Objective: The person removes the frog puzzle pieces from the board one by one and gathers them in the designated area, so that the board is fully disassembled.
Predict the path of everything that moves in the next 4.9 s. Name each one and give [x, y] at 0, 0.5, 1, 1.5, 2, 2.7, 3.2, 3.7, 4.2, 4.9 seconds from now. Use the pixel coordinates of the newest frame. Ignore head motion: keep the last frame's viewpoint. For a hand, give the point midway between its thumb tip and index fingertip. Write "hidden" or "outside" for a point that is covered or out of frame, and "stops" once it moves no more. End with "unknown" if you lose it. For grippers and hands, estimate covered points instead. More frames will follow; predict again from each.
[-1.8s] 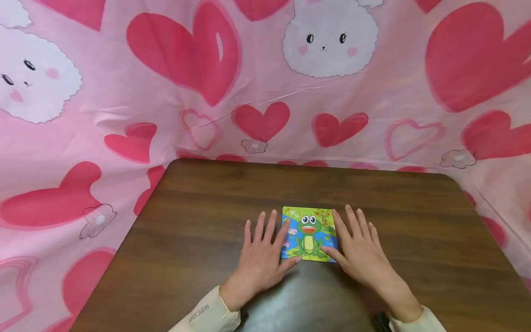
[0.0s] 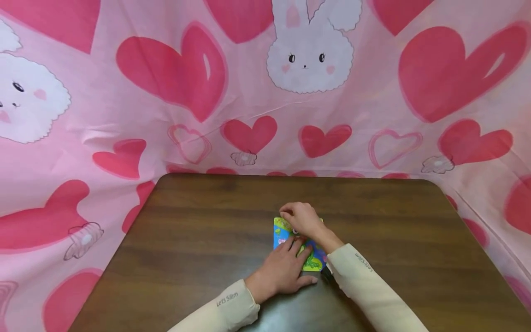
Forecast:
green and blue corner puzzle piece: [282, 226] [281, 226] [280, 227] [280, 227] [279, 227] [279, 226] [280, 227] [281, 226] [282, 225] [297, 214]
right hand: [280, 215] [275, 216] [275, 217] [276, 219] [275, 221] [277, 220] [278, 220] [279, 220] [279, 219] [295, 205]

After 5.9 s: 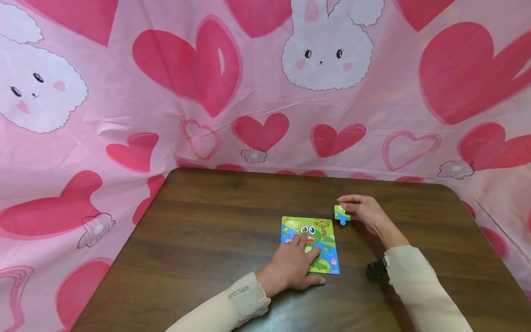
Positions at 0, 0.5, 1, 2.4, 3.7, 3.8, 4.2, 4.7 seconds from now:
green and blue corner puzzle piece: [342, 214] [358, 221] [362, 224] stops
left hand: [324, 268] [324, 268] [324, 268] [326, 271] [328, 272] [328, 273] [330, 274] [335, 275]
right hand: [341, 203] [357, 210] [361, 213] [360, 200] [317, 204] stops

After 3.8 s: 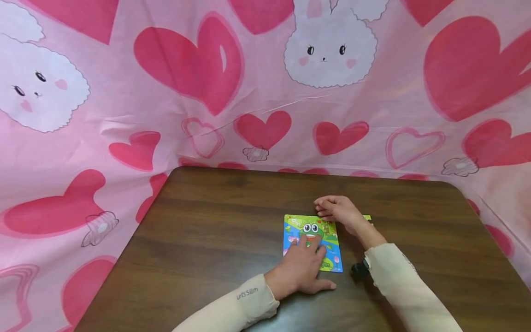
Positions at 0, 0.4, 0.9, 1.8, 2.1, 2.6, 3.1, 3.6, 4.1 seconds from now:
right hand: [318, 203] [317, 204] [317, 205] [311, 206] [308, 209] [305, 213] stops

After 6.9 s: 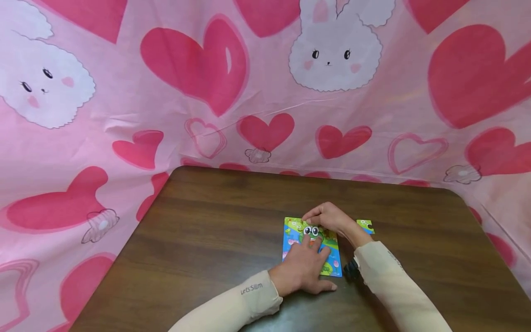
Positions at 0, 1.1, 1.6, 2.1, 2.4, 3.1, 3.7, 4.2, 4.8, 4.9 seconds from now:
puzzle piece with frog eyes: [311, 229] [324, 218] [350, 216] [373, 216] [386, 219] [403, 225] stops
right hand: [306, 223] [318, 211] [345, 207] [368, 208] [381, 211] [398, 218] [406, 218] [411, 213] [408, 210] [401, 208]

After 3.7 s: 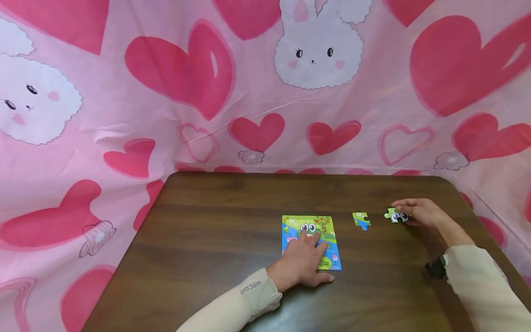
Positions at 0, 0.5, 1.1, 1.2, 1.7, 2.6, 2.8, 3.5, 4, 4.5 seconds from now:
right hand: [399, 208] [403, 204] [400, 201] [393, 199] [363, 196] [337, 199] [335, 202] [327, 206] [322, 210] [320, 210]

